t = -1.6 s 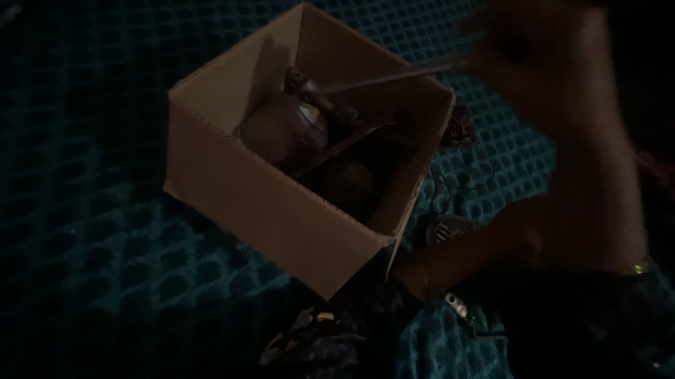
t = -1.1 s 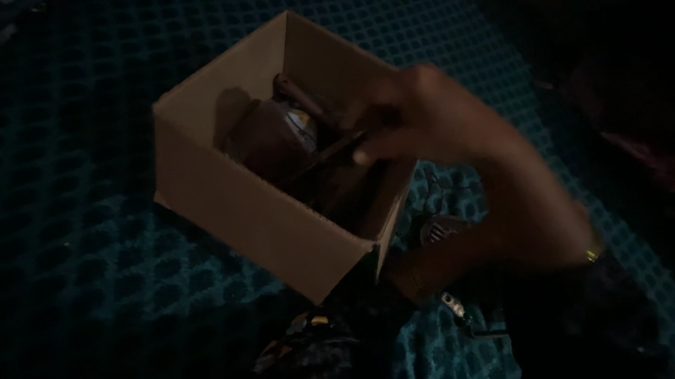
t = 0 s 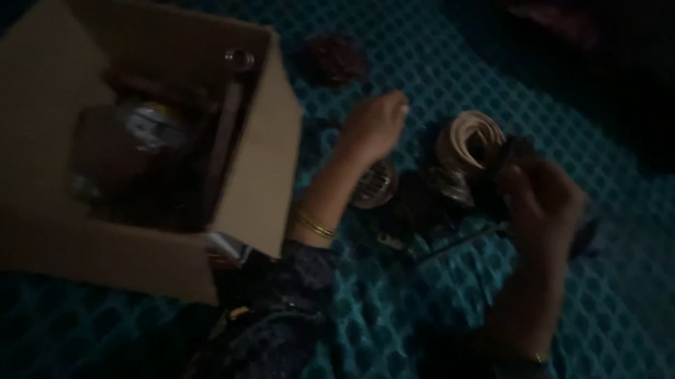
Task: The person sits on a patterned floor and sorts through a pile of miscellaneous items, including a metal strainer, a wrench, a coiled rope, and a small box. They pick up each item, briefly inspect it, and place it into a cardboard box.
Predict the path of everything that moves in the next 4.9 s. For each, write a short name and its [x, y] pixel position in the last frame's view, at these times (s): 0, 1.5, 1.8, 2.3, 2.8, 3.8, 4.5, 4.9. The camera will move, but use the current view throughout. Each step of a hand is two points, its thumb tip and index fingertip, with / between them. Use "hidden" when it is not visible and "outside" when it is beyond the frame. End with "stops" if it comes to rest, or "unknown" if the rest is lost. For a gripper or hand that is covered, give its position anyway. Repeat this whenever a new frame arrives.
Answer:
black snail horn with shiny trim: hidden [385, 137] [369, 95] [370, 108] stops
square yellow LED lamp: [514, 158] [559, 158] [577, 148] [548, 151] [537, 153] [551, 172] stops
long dark offset wrench: [459, 244] [459, 244] [459, 244] [459, 244] [471, 232] [523, 161] [514, 128] [454, 114]
left hand: [407, 101]/[405, 102] [374, 113]/[359, 132] [345, 83]/[343, 88] [426, 136]/[414, 114] [455, 245]/[466, 229] [503, 187]/[522, 150] [461, 143]/[462, 135] [465, 116]/[467, 67]
right hand: [511, 163]/[509, 162] [587, 149]/[588, 140] [634, 178]/[625, 156] [602, 175]/[598, 165] [586, 161]/[576, 154] [560, 119]/[565, 102] [496, 124]/[498, 107] [461, 129]/[431, 142]

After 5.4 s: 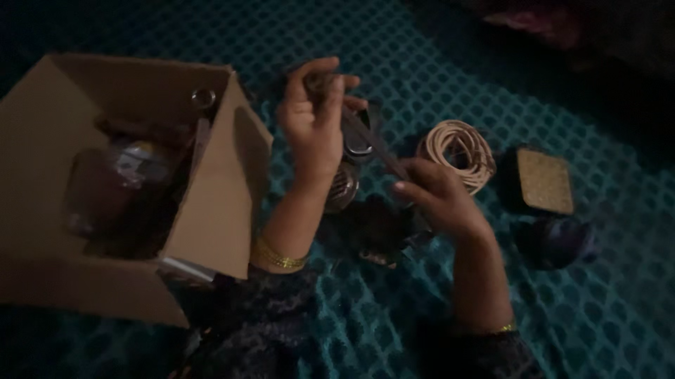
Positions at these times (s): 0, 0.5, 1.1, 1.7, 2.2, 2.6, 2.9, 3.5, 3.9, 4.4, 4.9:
long dark offset wrench: [371, 142] [434, 142] [379, 103] [397, 111] [411, 104] [426, 105] [425, 111] [400, 104] [418, 102] [401, 97] [359, 127]
left hand: [336, 82]/[333, 60] [451, 162]/[457, 165] [408, 119]/[415, 85] [409, 127]/[437, 120] [430, 137]/[442, 103] [435, 137]/[449, 104] [430, 139]/[445, 109] [420, 134]/[419, 100] [425, 144]/[415, 98] [398, 118]/[419, 108] [361, 95]/[390, 83]
right hand: [398, 182]/[394, 177] [458, 144]/[443, 140] [419, 158]/[402, 148] [414, 176]/[394, 177] [410, 184]/[397, 171] [399, 181]/[397, 176] [389, 191]/[384, 177] [395, 192]/[390, 195] [403, 181]/[392, 176] [382, 199]/[379, 199] [385, 199]/[381, 209]

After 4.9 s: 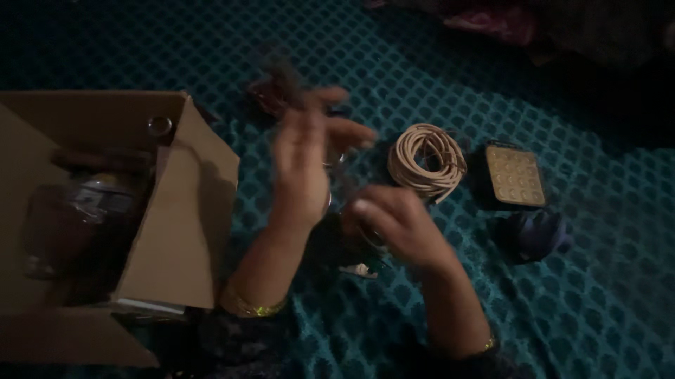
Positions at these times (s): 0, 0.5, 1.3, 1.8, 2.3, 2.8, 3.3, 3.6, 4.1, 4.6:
long dark offset wrench: [320, 142] [473, 147] [459, 188] [236, 180] hidden hidden hidden hidden hidden hidden
left hand: [315, 112]/[344, 97] [443, 201]/[427, 139] [430, 221]/[408, 221] [204, 239]/[187, 207] [56, 178]/[50, 165] [326, 248]/[305, 187] [355, 202]/[336, 188] [336, 194]/[321, 173] [288, 153]/[262, 130] [298, 157]/[267, 133]
right hand: [356, 210]/[354, 220] [471, 150]/[451, 142] [523, 133]/[520, 134] [487, 140]/[478, 138] [513, 146]/[504, 142] [500, 140]/[491, 144] [461, 147]/[454, 144] [454, 145]/[446, 143] [439, 151]/[434, 146] [417, 160]/[417, 152]

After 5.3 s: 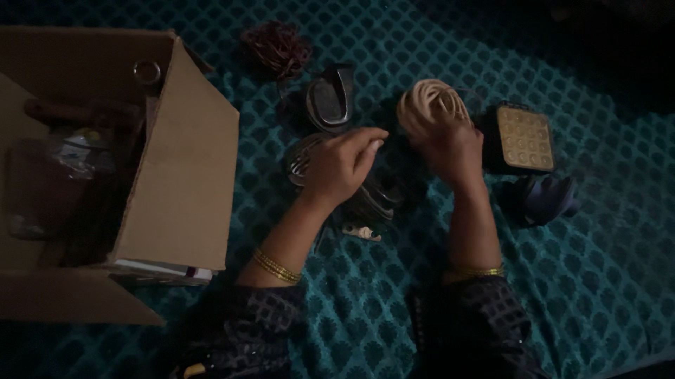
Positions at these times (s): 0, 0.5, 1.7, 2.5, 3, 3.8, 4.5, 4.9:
coil of beige cable: [432, 112] [469, 95] [448, 110] [450, 117] stops
plain black snail horn: [378, 197] [382, 201] [375, 121] [356, 148] [339, 167] [362, 161] stops
small metal bracket with holes: [362, 233] [362, 233] [362, 233] [362, 233] [362, 233] [354, 233] [377, 140] [341, 126]
left hand: [374, 140]/[382, 129] [380, 235]/[392, 184] [372, 142]/[366, 114] [359, 129]/[362, 128] [20, 124]/outside [323, 164]/[310, 117] [350, 154]/[363, 108] [307, 134]/[309, 91]
right hand: [417, 139]/[427, 117] [456, 108]/[480, 83] [402, 141]/[400, 134] [364, 155]/[361, 141] [368, 159]/[365, 140] [335, 211]/[334, 206] [411, 119]/[407, 115] [378, 140]/[369, 119]

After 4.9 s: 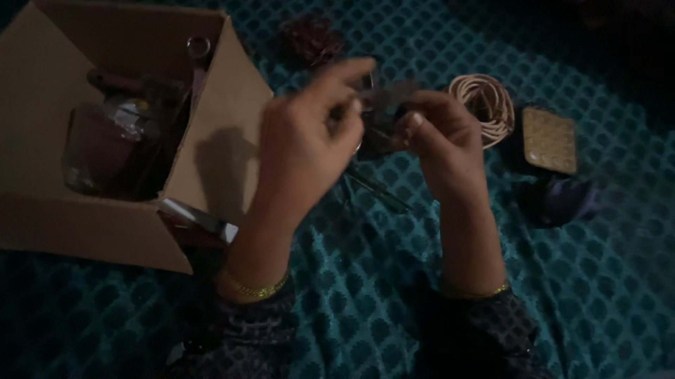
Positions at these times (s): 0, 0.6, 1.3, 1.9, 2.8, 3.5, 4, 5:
small thin metal pin: hidden hidden [344, 158] [401, 118] [417, 111] [414, 96] [391, 121] [406, 97]
left hand: [351, 105]/[358, 65] [115, 81]/[87, 40] [323, 102]/[308, 61] [388, 124]/[386, 121] [408, 110]/[410, 100] [414, 109]/[411, 77] [383, 87]/[395, 86] [405, 104]/[408, 101]
right hand: [413, 118]/[405, 99] [332, 194]/[312, 179] [352, 149]/[346, 145] [430, 110]/[424, 96] [429, 104]/[414, 94] [437, 102]/[427, 100] [409, 126]/[406, 124] [439, 112]/[436, 110]

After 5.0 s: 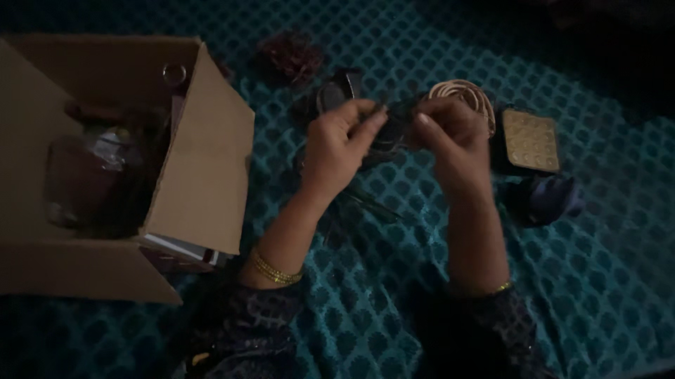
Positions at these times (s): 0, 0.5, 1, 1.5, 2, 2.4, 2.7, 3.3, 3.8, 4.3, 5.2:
small thin metal pin: [382, 108] [383, 108] [393, 112] [398, 110] [394, 114] [390, 112] [397, 118] [397, 114] [380, 100] [379, 98] [389, 117]
left hand: [381, 116]/[384, 112] [383, 114]/[387, 115] [389, 120]/[393, 126] [390, 119]/[400, 124] [383, 120]/[396, 139] [381, 115]/[395, 139] [388, 121]/[395, 150] [387, 123]/[391, 151] [379, 112]/[384, 124] [369, 103]/[367, 102] [383, 117]/[376, 118]
right hand: [415, 122]/[413, 120] [413, 123]/[410, 119] [415, 113]/[413, 113] [430, 101]/[433, 105] [440, 100]/[441, 104] [428, 108]/[428, 110] [432, 105]/[432, 104] [430, 103]/[432, 109] [435, 105]/[435, 107] [411, 115]/[409, 107] [398, 123]/[397, 121]

